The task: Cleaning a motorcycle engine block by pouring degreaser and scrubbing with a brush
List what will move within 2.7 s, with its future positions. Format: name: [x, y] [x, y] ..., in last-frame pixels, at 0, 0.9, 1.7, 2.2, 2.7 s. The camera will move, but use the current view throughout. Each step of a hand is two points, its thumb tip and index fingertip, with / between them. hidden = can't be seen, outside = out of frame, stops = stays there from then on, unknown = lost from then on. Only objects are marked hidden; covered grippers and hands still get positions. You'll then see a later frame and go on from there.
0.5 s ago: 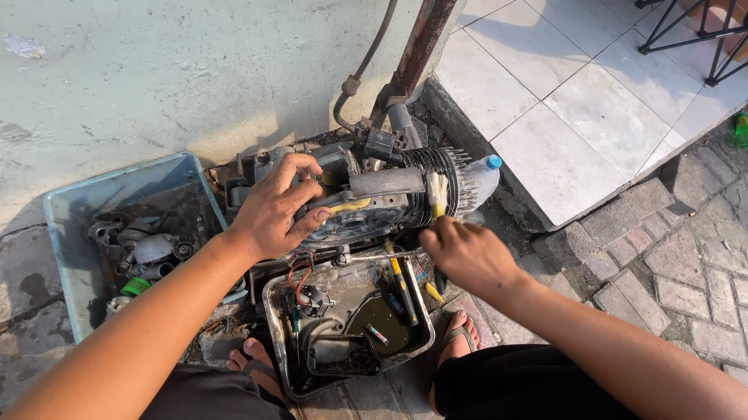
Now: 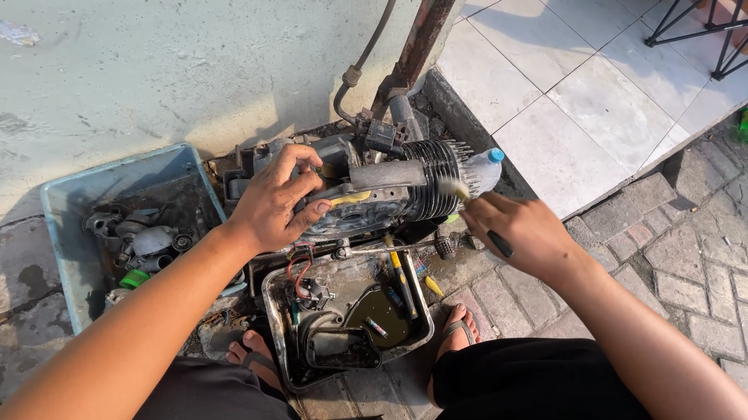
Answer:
paintbrush with black and yellow handle: [477, 215] [470, 220] [495, 171] [540, 165] [484, 156]
right hand: [465, 225]/[471, 221] [458, 229]/[459, 226] [487, 173]/[485, 180] [532, 150]/[515, 139] [472, 151]/[462, 152]

